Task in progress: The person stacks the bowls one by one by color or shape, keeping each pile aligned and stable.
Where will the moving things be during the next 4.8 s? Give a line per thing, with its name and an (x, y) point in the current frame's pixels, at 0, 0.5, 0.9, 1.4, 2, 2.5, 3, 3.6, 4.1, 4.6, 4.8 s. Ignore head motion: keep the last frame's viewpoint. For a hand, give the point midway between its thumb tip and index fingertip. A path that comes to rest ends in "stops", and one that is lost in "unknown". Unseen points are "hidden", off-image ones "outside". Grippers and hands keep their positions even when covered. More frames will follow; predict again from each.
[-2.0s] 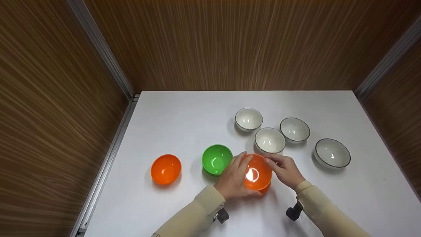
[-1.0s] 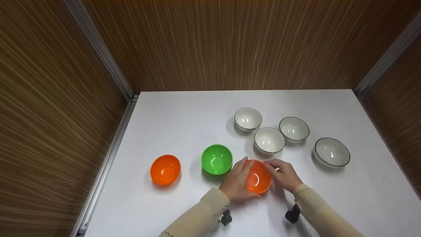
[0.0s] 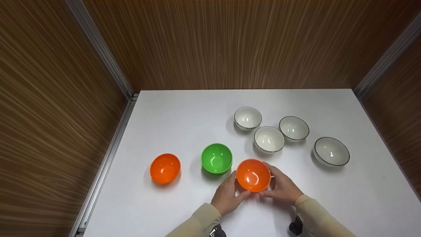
orange plastic bowl: (253, 175) (252, 167) (252, 161) (251, 159) (252, 159) (252, 160) (253, 162) (256, 166) stops
left hand: (248, 178) (246, 172) (246, 168) (245, 166) (244, 167) (245, 167) (245, 172) (225, 165) (194, 154) (177, 159) (176, 162)
right hand: (263, 176) (261, 170) (260, 166) (258, 164) (258, 163) (258, 164) stops

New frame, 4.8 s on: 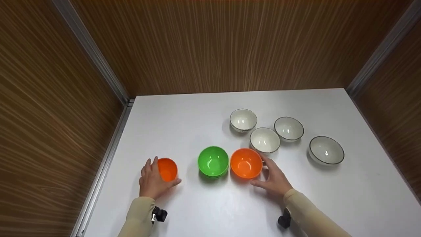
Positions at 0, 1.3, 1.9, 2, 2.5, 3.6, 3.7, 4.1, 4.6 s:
orange plastic bowl: (162, 172) (178, 161) (203, 162) (209, 163) (227, 167) (237, 165) (237, 164) (242, 157) (247, 155)
left hand: (173, 166) (186, 158) (209, 160) (215, 162) (234, 166) (242, 164) (242, 163) (242, 157) (247, 155)
right hand: (257, 166) (257, 156) (252, 152) (250, 151) (245, 151) (248, 151) (249, 150) (256, 145) (261, 144)

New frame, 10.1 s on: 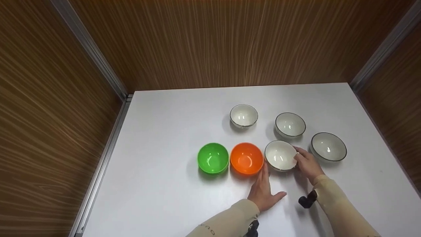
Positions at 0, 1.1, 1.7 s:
right hand: (297, 150) (300, 153) (308, 148)

